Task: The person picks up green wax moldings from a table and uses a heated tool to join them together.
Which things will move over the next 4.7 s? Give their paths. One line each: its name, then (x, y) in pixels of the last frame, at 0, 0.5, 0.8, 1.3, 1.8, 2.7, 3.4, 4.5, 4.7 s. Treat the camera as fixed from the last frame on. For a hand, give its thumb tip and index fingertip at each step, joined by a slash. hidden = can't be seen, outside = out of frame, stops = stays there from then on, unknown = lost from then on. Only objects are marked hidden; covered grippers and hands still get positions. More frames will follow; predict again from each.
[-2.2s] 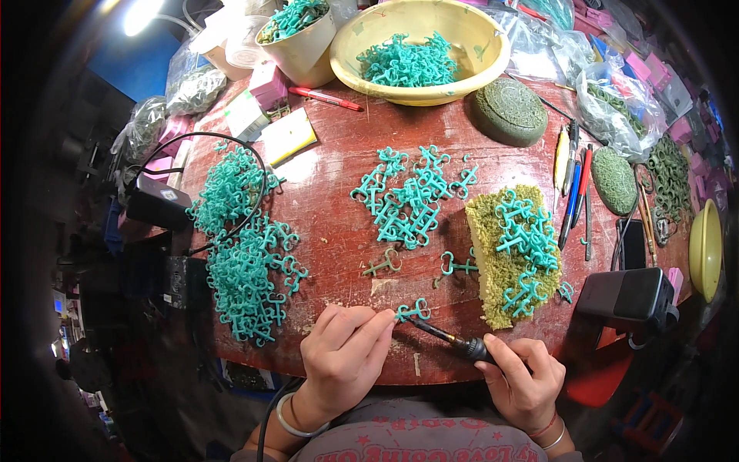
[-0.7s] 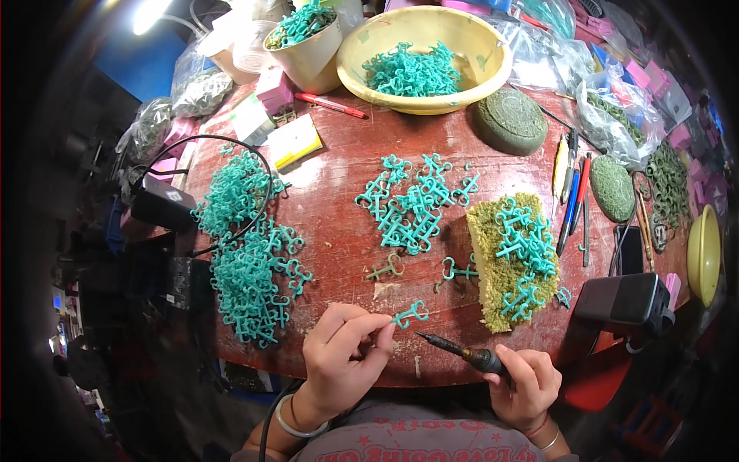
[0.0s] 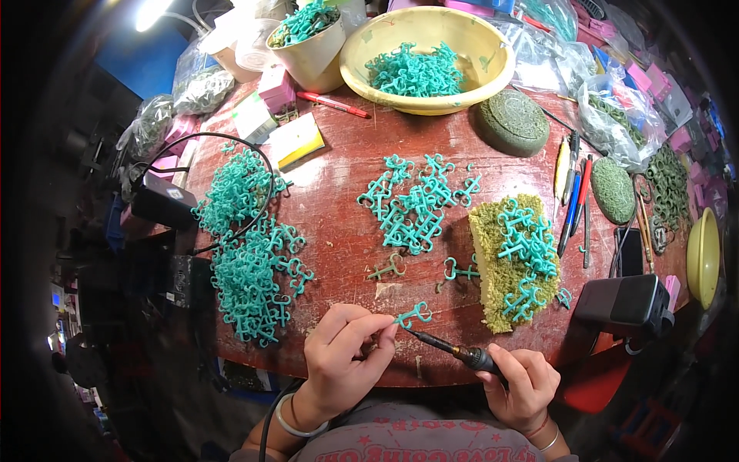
black soldering iron: (465, 353) (468, 355) (469, 355) (532, 354) (531, 352) (497, 361) (500, 363) (494, 370) (496, 369)

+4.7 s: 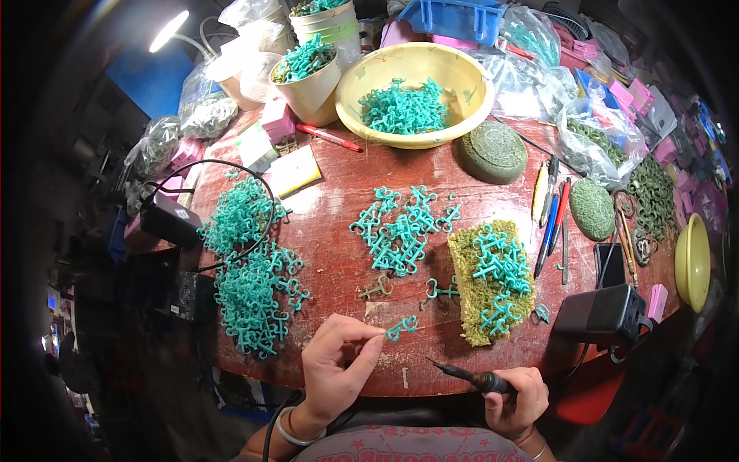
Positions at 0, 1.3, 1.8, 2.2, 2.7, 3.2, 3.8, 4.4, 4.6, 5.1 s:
black soldering iron: (479, 380) (459, 368) (458, 368) (480, 372) (514, 374) (471, 363) (470, 362) (509, 373) (511, 367) (480, 369)
right hand: (478, 393)/(500, 373) (465, 383)/(488, 368) (464, 383)/(488, 367) (481, 388)/(506, 371) (509, 387)/(531, 374) (475, 376)/(495, 365) (473, 376)/(495, 365) (503, 385)/(525, 372) (514, 382)/(537, 370) (478, 381)/(499, 369)

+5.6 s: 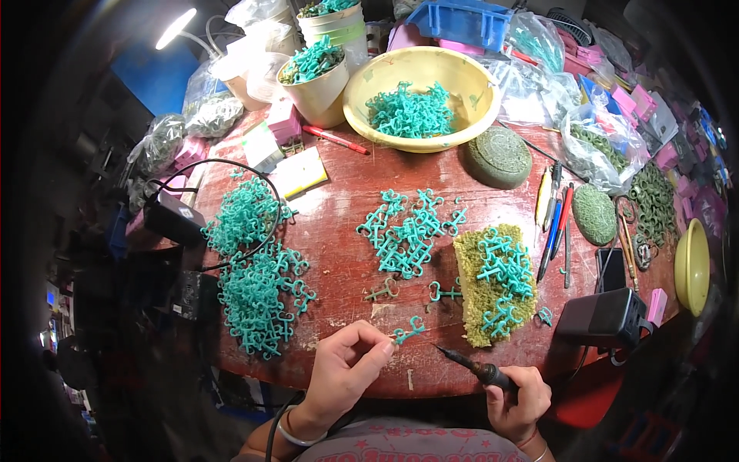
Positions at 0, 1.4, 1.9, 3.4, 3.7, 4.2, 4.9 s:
black soldering iron: (480, 370) (472, 371) (518, 366) (486, 370) (483, 368) stops
green wax molding: (408, 330) (414, 336) (414, 335) (335, 297) hidden hidden hidden
left hand: (387, 346)/(387, 350) (393, 348)/(395, 348) (394, 348)/(392, 352) (324, 327)/(323, 330) (246, 305)/(247, 308) (380, 301)/(383, 268) (388, 308)/(381, 295)
right hand: (482, 384)/(504, 370) (472, 384)/(495, 370) (521, 382)/(542, 370) (484, 387)/(501, 369) (485, 383)/(501, 368) (485, 383)/(501, 372) (477, 382)/(498, 370)

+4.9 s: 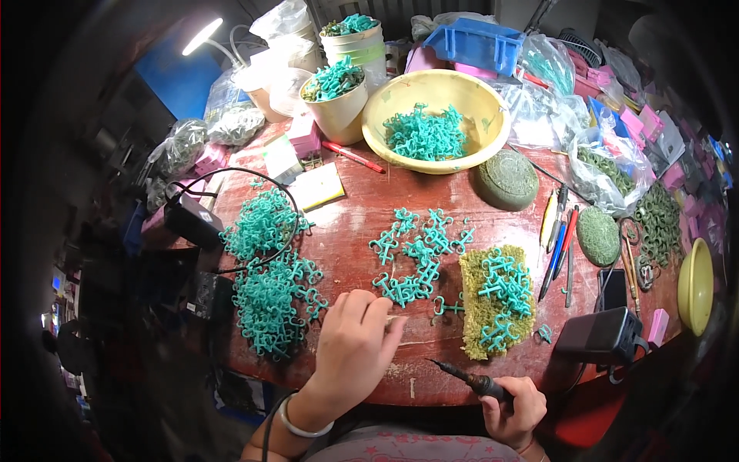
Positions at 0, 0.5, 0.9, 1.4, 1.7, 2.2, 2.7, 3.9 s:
black soldering iron: (477, 382) (474, 384) (475, 383) (480, 383) (515, 381) (486, 385) (476, 383) (512, 382)
green wax molding: hidden hidden (395, 296) (408, 356) (417, 352) (425, 354) stops
left hand: (394, 320)/(388, 306) (391, 307)/(388, 307) (383, 316)/(385, 315) (406, 375)/(399, 366) (417, 370)/(413, 352) (419, 371)/(426, 344) stops
right hand: (476, 394)/(497, 383) (474, 396)/(496, 381) (474, 395)/(497, 380) (481, 394)/(500, 383) (516, 396)/(537, 385) (487, 394)/(506, 384) (476, 396)/(497, 387) (512, 394)/(532, 390)

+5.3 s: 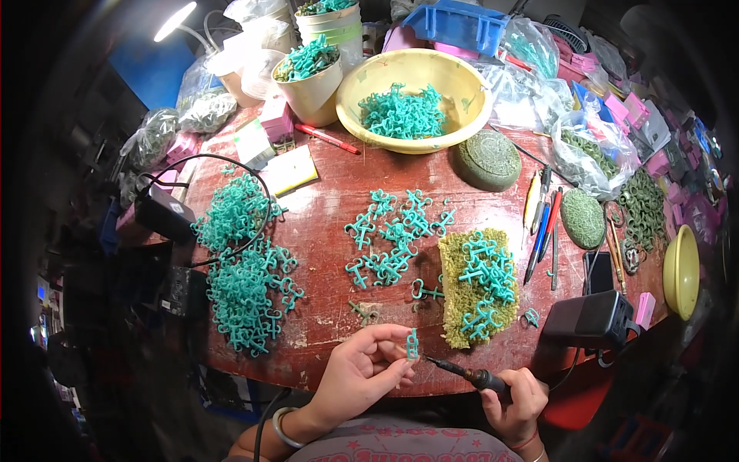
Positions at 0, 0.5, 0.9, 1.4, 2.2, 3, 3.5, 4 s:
black soldering iron: (476, 378) (479, 377) (499, 372) (469, 376) (463, 376) (465, 376) (471, 378) (493, 374)
green wax molding: (412, 344) (400, 337) (399, 337) (401, 345) (403, 346) (403, 347) (404, 346) (395, 339)
right hand: (476, 388)/(498, 381) (481, 390)/(503, 383) (496, 385)/(518, 379) (469, 387)/(490, 380) (465, 389)/(489, 380) (466, 388)/(489, 381) (471, 390)/(493, 381) (490, 386)/(512, 379)

